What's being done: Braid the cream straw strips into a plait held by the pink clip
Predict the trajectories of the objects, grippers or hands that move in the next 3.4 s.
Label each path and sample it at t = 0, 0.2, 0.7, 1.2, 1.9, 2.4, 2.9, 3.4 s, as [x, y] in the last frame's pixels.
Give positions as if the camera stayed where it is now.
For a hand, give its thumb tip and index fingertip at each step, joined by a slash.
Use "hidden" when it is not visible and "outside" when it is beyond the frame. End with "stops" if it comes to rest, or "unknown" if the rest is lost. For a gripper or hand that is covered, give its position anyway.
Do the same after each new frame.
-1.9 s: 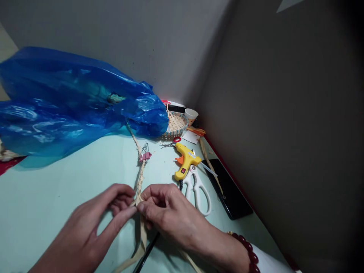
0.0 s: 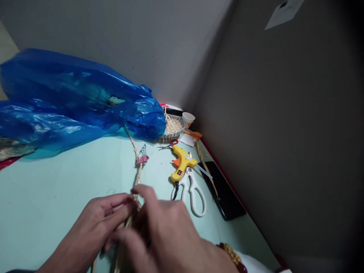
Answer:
cream straw strips plait: [136, 199] [133, 200] [131, 202] [130, 201] [128, 203] [128, 203] [135, 202] [134, 200]
left hand: [143, 209]/[137, 215] [141, 207]/[136, 210] [135, 196]/[129, 198] [134, 194]/[129, 191] [128, 209]/[121, 235] [116, 239]/[129, 226] unknown
right hand: [128, 221]/[128, 198] [136, 204]/[132, 205] [133, 203]/[132, 209] [130, 206]/[136, 213] [132, 206]/[135, 212] [133, 206]/[133, 215] [134, 203]/[140, 209] [135, 201]/[138, 212]

